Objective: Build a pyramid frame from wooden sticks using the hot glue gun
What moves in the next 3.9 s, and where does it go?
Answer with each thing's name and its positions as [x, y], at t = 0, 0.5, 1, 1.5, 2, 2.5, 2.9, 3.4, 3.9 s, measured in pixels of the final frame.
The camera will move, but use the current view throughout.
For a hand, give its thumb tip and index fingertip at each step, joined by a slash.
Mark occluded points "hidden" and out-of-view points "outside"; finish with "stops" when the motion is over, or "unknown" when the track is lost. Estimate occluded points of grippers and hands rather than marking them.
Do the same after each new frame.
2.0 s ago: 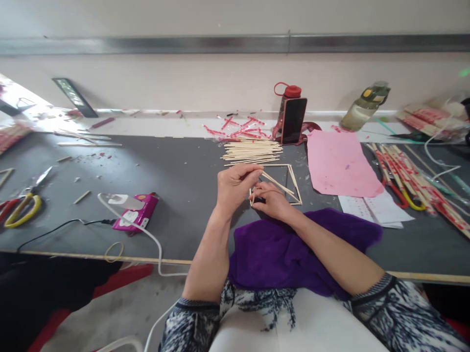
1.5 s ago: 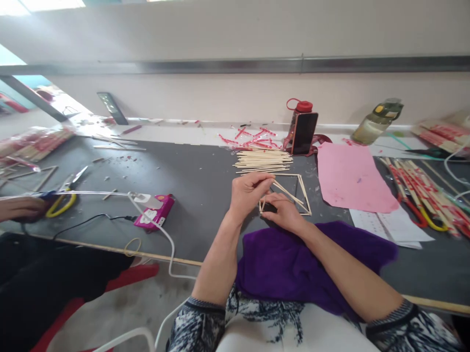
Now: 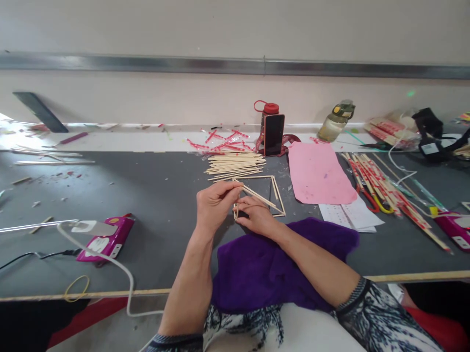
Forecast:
right hand: [237, 220]/[233, 214] [237, 219]/[233, 213] [237, 221]/[234, 211] [246, 234]/[244, 221] [246, 298]/[246, 284] [243, 277]/[235, 270] [244, 272]/[235, 265] stops

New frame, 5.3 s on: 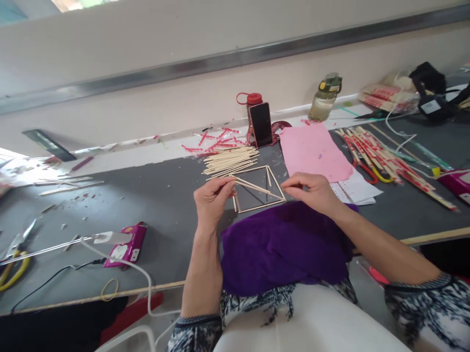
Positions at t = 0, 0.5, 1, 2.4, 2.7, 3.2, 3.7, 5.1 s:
thin wooden stick: [252, 186] [252, 185] [249, 179] [245, 163] [247, 163] [247, 166] [247, 164] [244, 167]
right hand: [287, 191]/[283, 191] [270, 194]/[264, 188] [270, 183]/[263, 184] [263, 153]/[260, 157] [264, 152]/[262, 156] [264, 155]/[260, 159] [265, 153]/[261, 157] [261, 156]/[257, 158]

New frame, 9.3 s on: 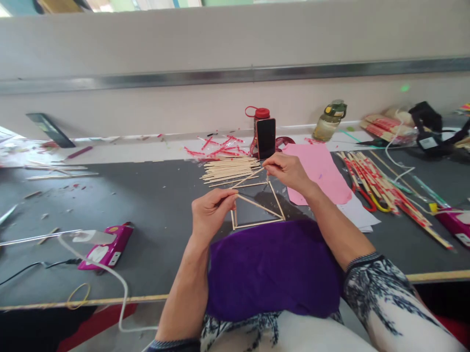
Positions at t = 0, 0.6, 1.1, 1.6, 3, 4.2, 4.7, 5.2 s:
right hand: [267, 167]/[264, 170] [267, 168]/[261, 171] [268, 172]/[263, 174] [267, 174]/[260, 173] [307, 206]/[298, 201] [369, 208]/[364, 200] [461, 225]/outside outside

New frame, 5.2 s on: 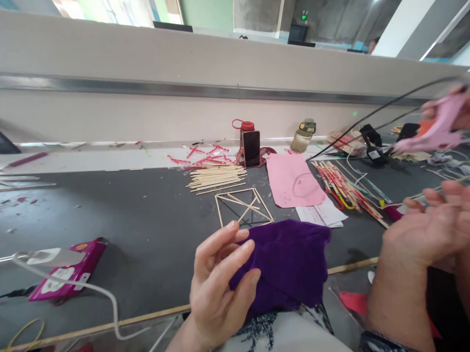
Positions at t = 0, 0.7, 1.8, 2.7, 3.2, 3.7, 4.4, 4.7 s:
pink hot glue gun: [439, 125] [439, 125] [439, 125] hidden hidden hidden [151, 232] [155, 228]
left hand: [248, 267]/[253, 249] [245, 247]/[252, 234] [248, 241]/[255, 232] [254, 262]/[260, 250] [196, 274]/[204, 263] [175, 280]/[176, 264] [128, 288]/[122, 272] [173, 268]/[172, 250]
right hand: [439, 205]/[468, 187] [343, 191]/[342, 187] [315, 165]/[317, 169] unknown

